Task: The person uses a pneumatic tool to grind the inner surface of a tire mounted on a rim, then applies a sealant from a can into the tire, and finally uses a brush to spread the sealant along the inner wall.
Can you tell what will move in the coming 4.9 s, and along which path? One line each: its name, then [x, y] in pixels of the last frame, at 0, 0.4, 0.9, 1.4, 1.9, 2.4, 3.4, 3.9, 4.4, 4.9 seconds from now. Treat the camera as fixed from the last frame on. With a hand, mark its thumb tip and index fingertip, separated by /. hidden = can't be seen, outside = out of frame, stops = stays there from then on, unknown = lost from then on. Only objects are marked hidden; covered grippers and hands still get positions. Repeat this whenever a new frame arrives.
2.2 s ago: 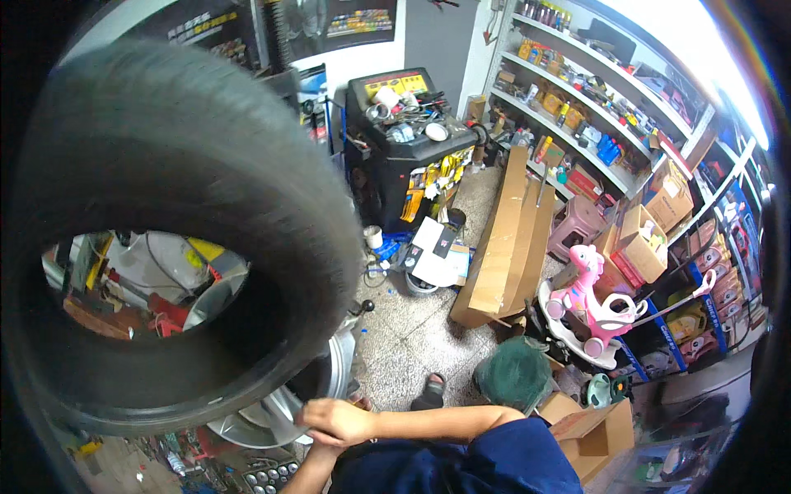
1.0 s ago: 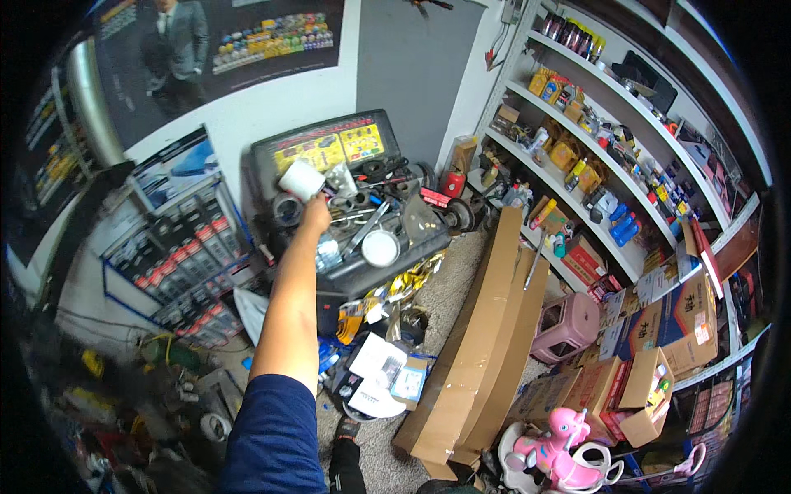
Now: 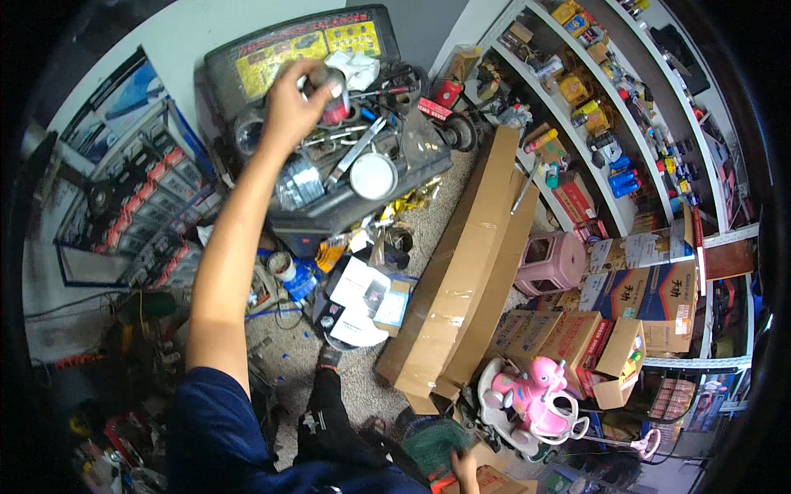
small metal sealant can: [330, 95] [386, 454] outside outside outside outside outside stops
can cap with applicator brush: [335, 89] [388, 459] outside outside outside outside hidden hidden hidden hidden
left hand: [332, 90]/[321, 73] [401, 468]/[377, 446] outside outside outside outside outside stops
right hand: [450, 446]/[456, 443] [383, 467]/[390, 430] outside outside unknown

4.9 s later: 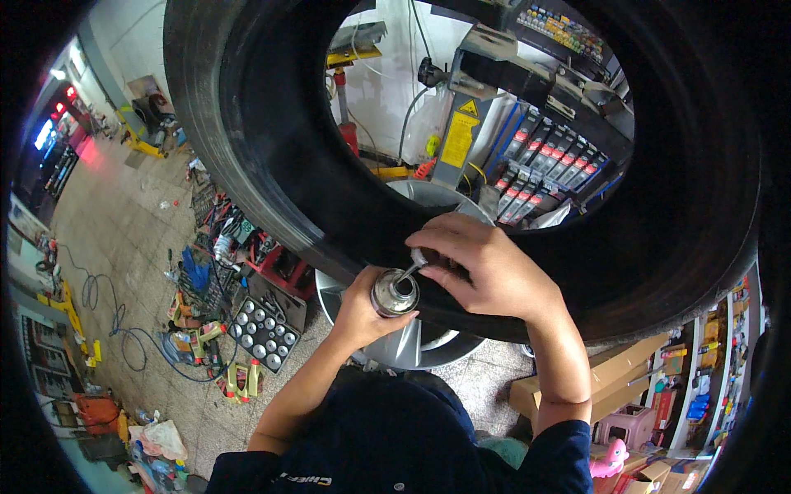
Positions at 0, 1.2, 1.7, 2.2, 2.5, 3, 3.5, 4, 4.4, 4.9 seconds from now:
small metal sealant can: [394, 293] [390, 286] [375, 278] [375, 273] [365, 270] [294, 261] [278, 252] [282, 253] stops
can cap with applicator brush: [421, 258] [416, 251] [457, 217] [449, 224] [450, 226] [327, 180] [300, 171] [300, 170] [296, 165] [303, 162]
left hand: [414, 313]/[394, 276] [409, 306]/[388, 272] [400, 298]/[377, 266] [399, 293]/[377, 260] [392, 288]/[370, 255] [327, 270]/[290, 239] [310, 261]/[268, 227] [312, 263]/[262, 222] [312, 264]/[281, 236] [314, 264]/[282, 237]
right hand: [435, 274]/[417, 243] [432, 264]/[419, 231] [457, 229]/[453, 206] [449, 209]/[446, 216] [449, 212]/[444, 216] [335, 166]/[329, 173] [300, 161]/[299, 166] [295, 162]/[295, 166] [296, 156]/[298, 160] [297, 157]/[301, 158]

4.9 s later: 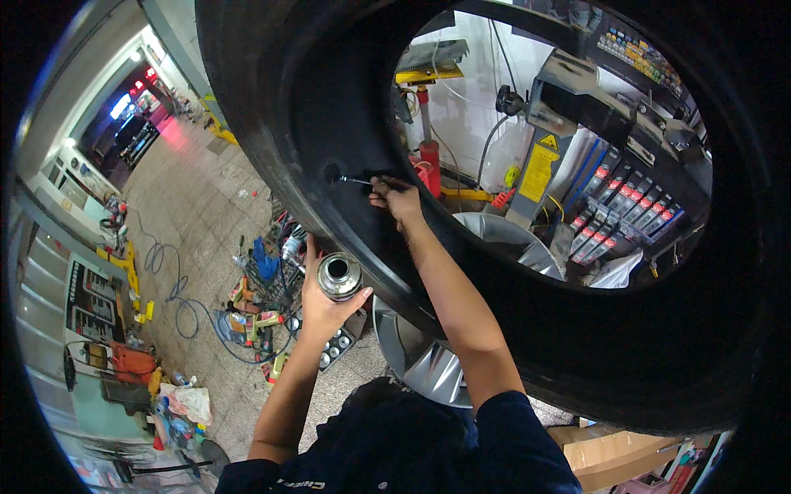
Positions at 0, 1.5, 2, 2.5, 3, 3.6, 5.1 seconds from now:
right hand: [368, 179]/[373, 179] [360, 194]/[364, 184] [365, 190]/[371, 182] [368, 188]/[375, 179] [370, 191]/[377, 184] stops

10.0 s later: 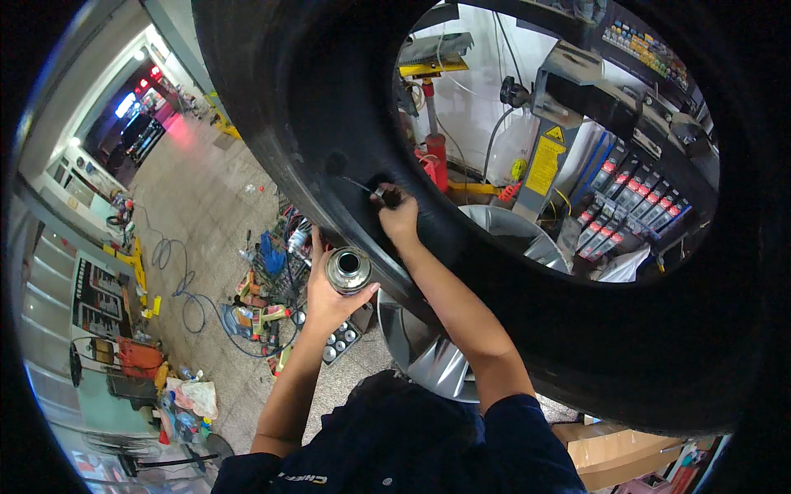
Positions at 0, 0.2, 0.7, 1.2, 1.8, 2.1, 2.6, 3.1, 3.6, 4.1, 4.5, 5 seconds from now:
can cap with applicator brush: [378, 194] [365, 187] [382, 183] [376, 185] [373, 176] [381, 189] [379, 190] [369, 185] [377, 193] [379, 185] [371, 181] [378, 180]
right hand: [372, 195]/[377, 185] [362, 193]/[369, 183] [375, 187]/[382, 180] [372, 187]/[378, 179] [367, 179]/[374, 170] [377, 189]/[385, 180] [374, 192]/[380, 182] [366, 193]/[373, 182] [369, 198]/[373, 188] [373, 190]/[379, 181] [368, 188]/[371, 178] [367, 185]/[373, 177]

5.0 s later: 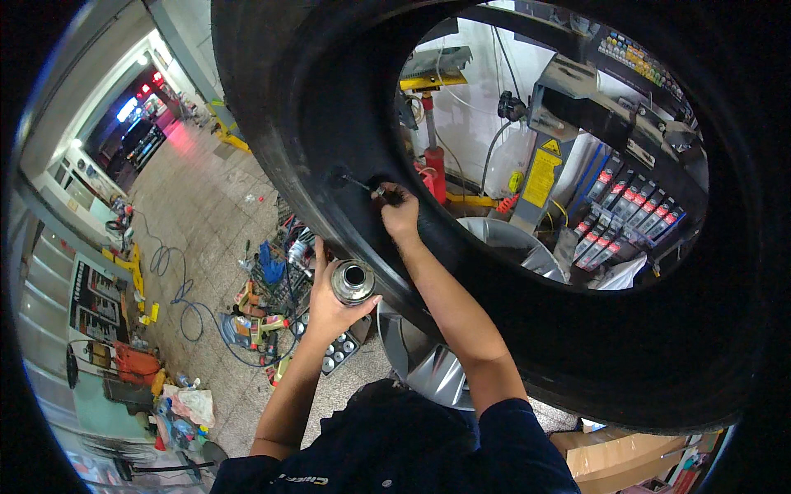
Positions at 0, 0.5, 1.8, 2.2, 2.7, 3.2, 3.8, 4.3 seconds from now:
small metal sealant can: [352, 282] [351, 296] [417, 424] [424, 450] [427, 453] [417, 469] [384, 387] [324, 259]
can cap with applicator brush: [378, 193] [406, 193] [418, 434] [414, 454] [424, 461] hidden hidden [324, 255]
left hand: [374, 298]/[351, 266] [377, 310]/[349, 277] [417, 449]/[425, 411] [426, 470]/[437, 436] [436, 470]/[433, 437] [435, 482]/[431, 456] [393, 397]/[381, 370] [334, 263]/[316, 252]
right hand: [367, 198]/[373, 190] [402, 204]/[411, 185] [407, 444]/[432, 430] [410, 468]/[426, 439] [416, 466]/[427, 442] [416, 463]/[419, 453] [382, 380]/[390, 363] [374, 401]/[387, 394]

